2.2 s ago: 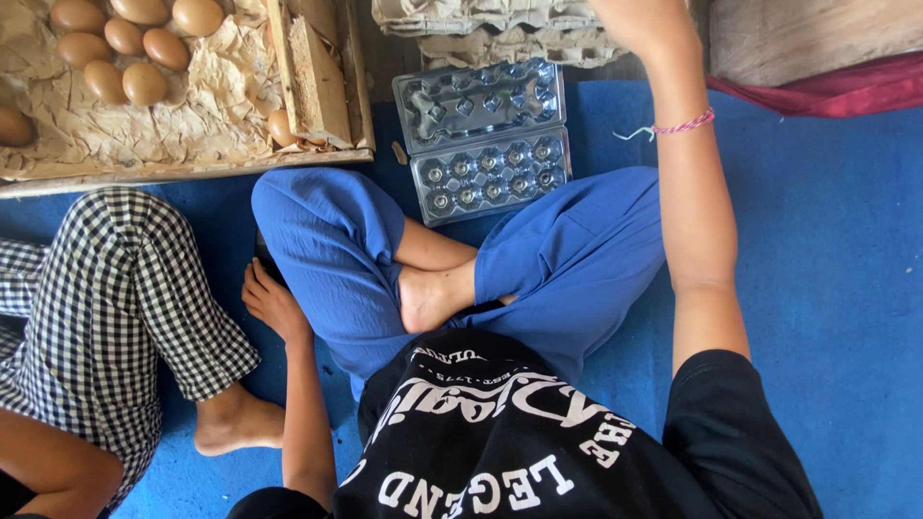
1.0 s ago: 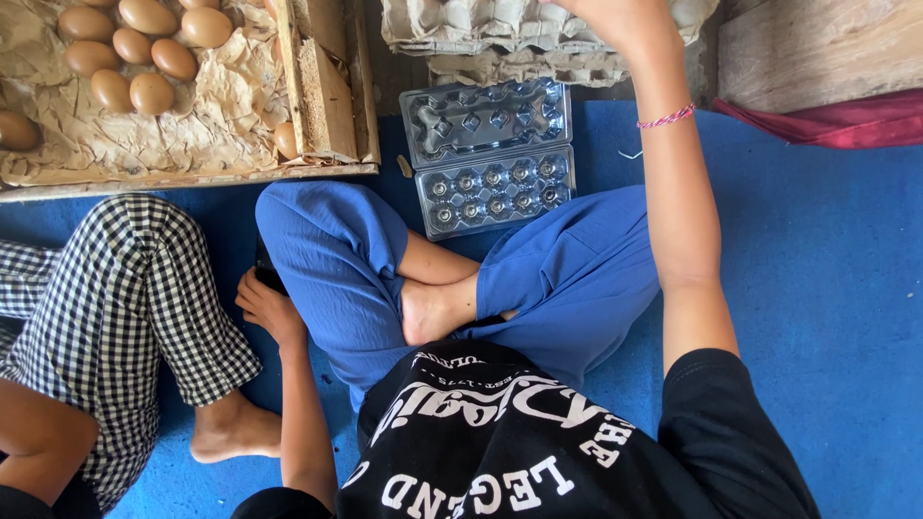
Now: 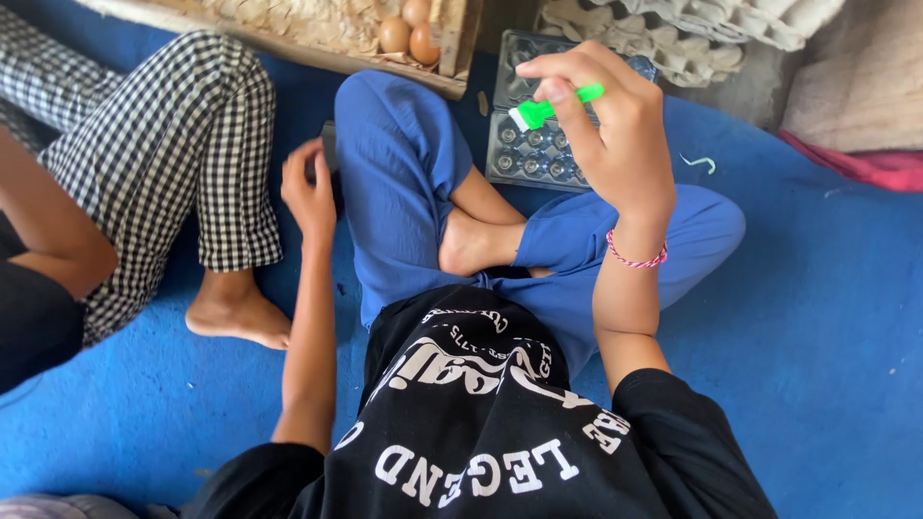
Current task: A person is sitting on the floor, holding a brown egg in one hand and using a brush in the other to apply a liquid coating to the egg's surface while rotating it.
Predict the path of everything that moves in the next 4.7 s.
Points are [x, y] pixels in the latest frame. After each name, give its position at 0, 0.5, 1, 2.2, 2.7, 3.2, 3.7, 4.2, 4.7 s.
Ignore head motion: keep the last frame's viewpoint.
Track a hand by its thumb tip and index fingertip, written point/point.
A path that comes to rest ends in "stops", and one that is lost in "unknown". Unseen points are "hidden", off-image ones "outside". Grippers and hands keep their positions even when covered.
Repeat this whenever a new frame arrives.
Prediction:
green brush with white bristles: [557, 104] [505, 83] [513, 77] [548, 66] [596, 174] [660, 240] [706, 250] [683, 212] [731, 209]
brown egg: outside outside outside outside [503, 132] [566, 177] [563, 178] [579, 209] [575, 209]
left hand: [321, 156]/[320, 141] outside outside outside [495, 88]/[540, 97] [575, 117]/[622, 120] [573, 120]/[615, 110] [592, 147]/[640, 158] [587, 143]/[638, 166]
right hand: [544, 83]/[527, 75] [509, 79]/[494, 68] [523, 68]/[513, 63] [595, 66]/[569, 54] [626, 206]/[596, 195] [754, 264]/[672, 261] [821, 267]/[719, 261] [786, 187]/[704, 222] [827, 182]/[739, 214]

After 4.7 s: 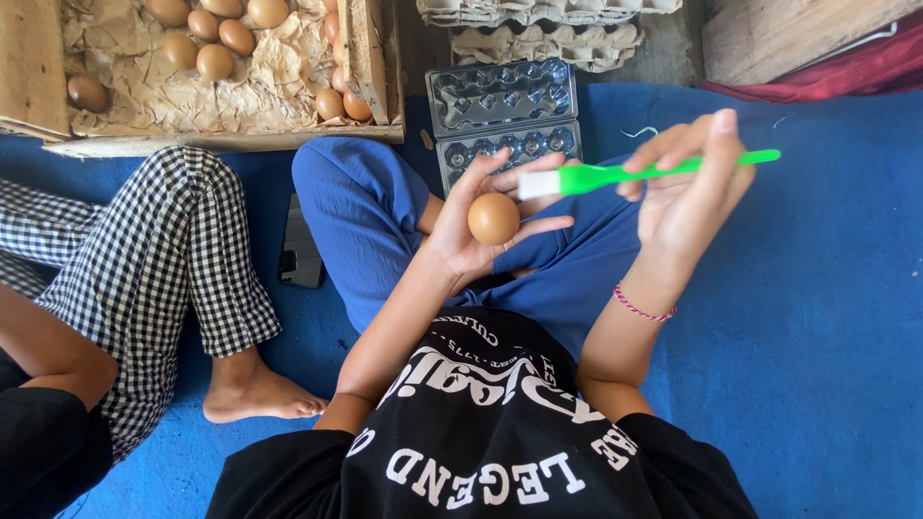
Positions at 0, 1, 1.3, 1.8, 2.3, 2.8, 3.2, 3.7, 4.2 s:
green brush with white bristles: [649, 170] [619, 172] [609, 122] [609, 105] [646, 202] [635, 223] [690, 221] [622, 238] [593, 246]
brown egg: [493, 218] [490, 220] [490, 220] [487, 215] [487, 202] [488, 194] [499, 199] [500, 204] [495, 217]
left hand: [500, 150]/[558, 155] [496, 164]/[547, 172] [492, 161]/[548, 170] [486, 156]/[545, 157] [487, 155]/[538, 139] [486, 149]/[538, 130] [497, 154]/[550, 136] [502, 157]/[551, 142] [499, 168]/[544, 155]
right hand: [725, 118]/[659, 172] [680, 112]/[627, 161] [664, 44]/[613, 112] [668, 36]/[612, 98] [755, 180]/[675, 196] [719, 209]/[652, 223] [788, 204]/[703, 218] [711, 209]/[639, 236] [669, 233]/[617, 244]

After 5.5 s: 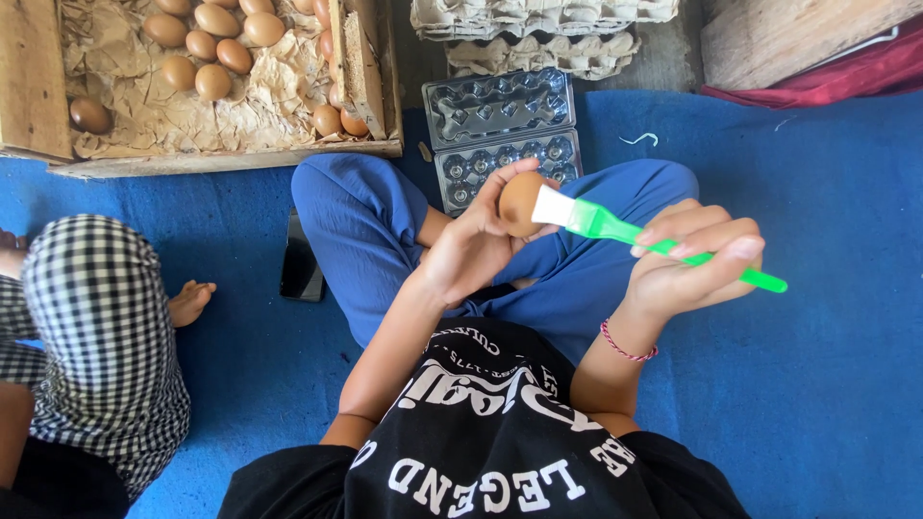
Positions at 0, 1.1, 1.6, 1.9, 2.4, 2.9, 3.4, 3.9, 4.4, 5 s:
green brush with white bristles: [659, 245] [684, 242] [701, 258] [697, 246] [659, 266] [672, 240] [673, 191] [589, 237] [595, 213] [577, 260]
brown egg: [525, 203] [524, 215] [522, 214] [519, 210] [519, 220] [521, 209] [517, 211] [500, 193] [493, 192] [485, 189]
left hand: [505, 228]/[536, 161] [537, 266]/[528, 176] [540, 267]/[528, 172] [538, 262]/[522, 174] [530, 274]/[528, 181] [528, 264]/[515, 160] [509, 247]/[533, 168] [474, 172]/[515, 158] [467, 170]/[507, 153] [459, 165]/[500, 151]
right hand: [760, 244]/[689, 254] [787, 241]/[717, 250] [818, 264]/[743, 263] [806, 241]/[734, 251] [767, 252]/[702, 261] [788, 225]/[715, 235] [748, 175]/[698, 187] [567, 257]/[574, 221] [561, 238]/[575, 214] [547, 274]/[555, 249]

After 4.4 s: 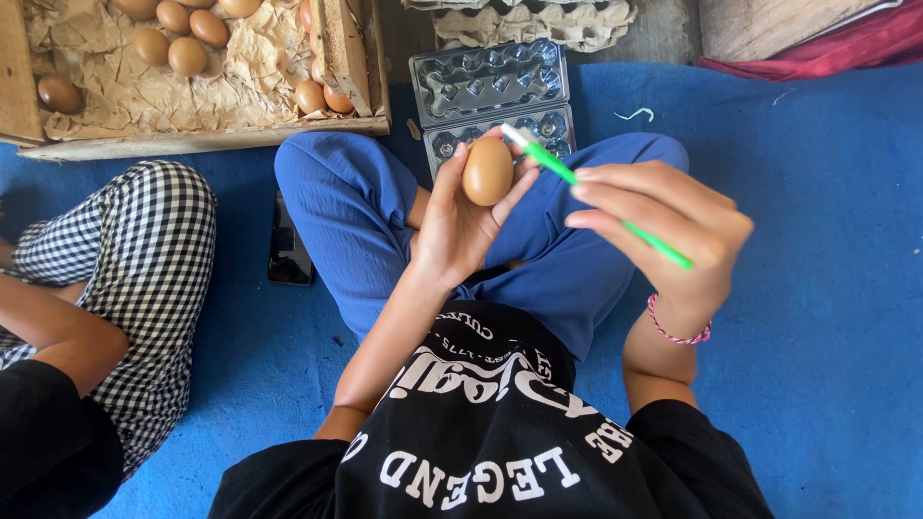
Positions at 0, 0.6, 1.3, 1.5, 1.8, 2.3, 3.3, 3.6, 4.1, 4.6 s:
green brush with white bristles: [596, 196] [576, 246] [564, 240] [549, 235] [563, 223] [605, 238] [613, 123] [626, 113] [581, 189] [555, 201]
brown egg: [487, 172] [479, 169] [477, 205] [485, 208] [485, 206] [472, 199] [492, 219] [487, 209] [490, 204] [490, 199]
left hand: [460, 149]/[502, 130] [452, 144]/[495, 128] [467, 170]/[494, 149] [475, 171]/[507, 151] [473, 170]/[506, 148] [465, 162]/[498, 137] [482, 155]/[540, 149] [471, 148]/[535, 139] [469, 141]/[531, 130] [470, 144]/[528, 132]
right hand: [559, 222]/[574, 197] [544, 260]/[553, 235] [543, 259]/[545, 237] [539, 260]/[535, 238] [547, 246]/[547, 222] [589, 249]/[587, 229] [694, 51]/[599, 120] [710, 36]/[609, 112] [554, 225]/[570, 190] [504, 210]/[549, 212]

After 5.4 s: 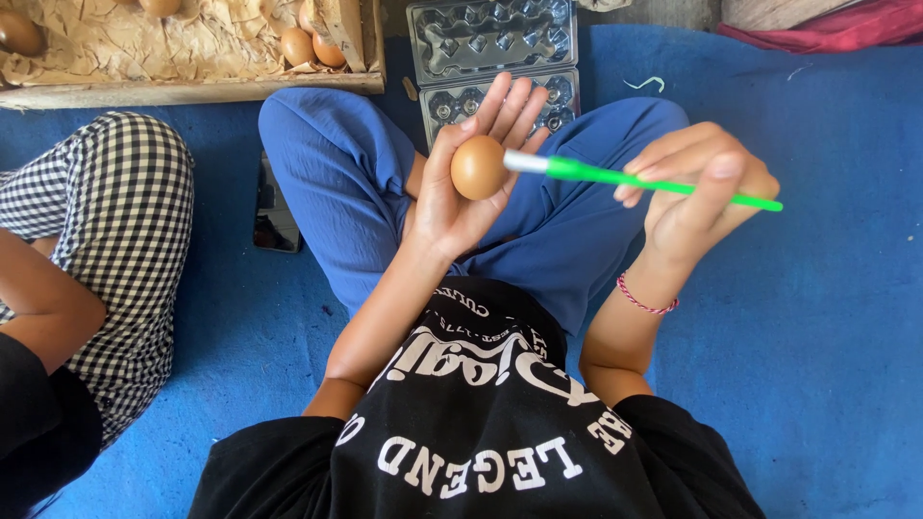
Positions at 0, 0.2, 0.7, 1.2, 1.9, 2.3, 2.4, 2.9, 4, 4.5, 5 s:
green brush with white bristles: [643, 183] [639, 171] [605, 174] [586, 202] [629, 246] [642, 227] [611, 245] [627, 279] [608, 231] [586, 214] [624, 234]
brown egg: [479, 167] [482, 175] [496, 181] [511, 187] [495, 196] [490, 194] [489, 190] [488, 179] [492, 177] [490, 172] [487, 163]
left hand: [471, 123]/[509, 77] [476, 136]/[516, 78] [492, 140]/[538, 79] [474, 107]/[542, 68] [469, 113]/[537, 90] [463, 112]/[533, 85] [464, 108]/[528, 78] [476, 102]/[530, 69] [482, 98]/[534, 61] [479, 100]/[528, 62] [475, 86]/[527, 47]
right hand: [724, 154]/[655, 173] [722, 183]/[650, 183] [480, 203]/[512, 138] [489, 215]/[519, 146] [574, 213]/[573, 184] [651, 334]/[620, 235] [612, 330]/[586, 256] [628, 331]/[593, 270] [548, 243]/[559, 248] [546, 232]/[552, 235] [642, 239]/[575, 243]

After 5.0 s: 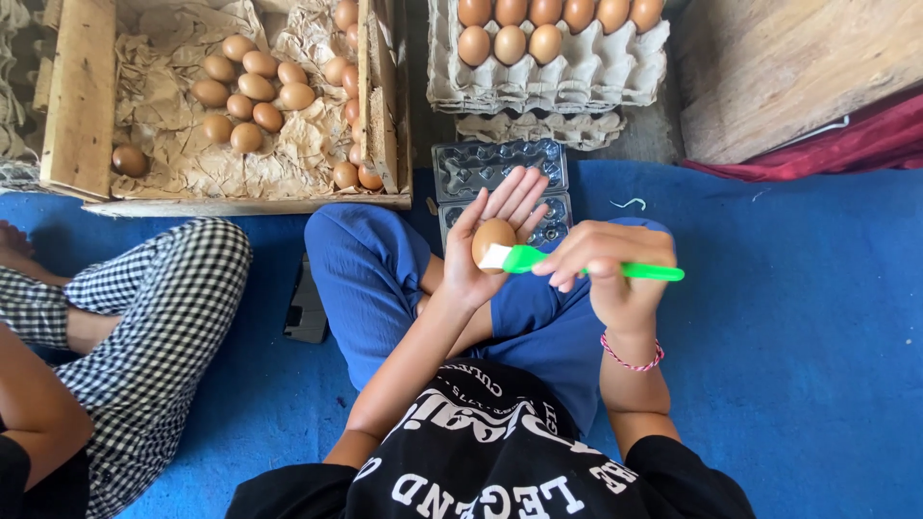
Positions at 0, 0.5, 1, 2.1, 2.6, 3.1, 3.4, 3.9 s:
green brush with white bristles: [583, 265] [592, 241] [628, 258] [536, 170] [571, 181] [617, 202] [613, 225] [612, 255]
brown egg: [493, 245] [489, 239] [490, 221] [503, 208] [498, 209] [492, 216] stops
left hand: [483, 189]/[520, 165] [476, 186]/[504, 158] [479, 167]/[508, 135] [486, 152]/[523, 128] [485, 155]/[525, 121] [486, 161]/[510, 125] [480, 157]/[501, 122] [479, 155]/[499, 120]
right hand: [588, 258]/[554, 282] [625, 228]/[569, 262] [694, 261]/[605, 258] [511, 147]/[514, 194] [597, 153]/[570, 210] [707, 192]/[625, 224] [706, 218]/[623, 247] [720, 258]/[631, 271]

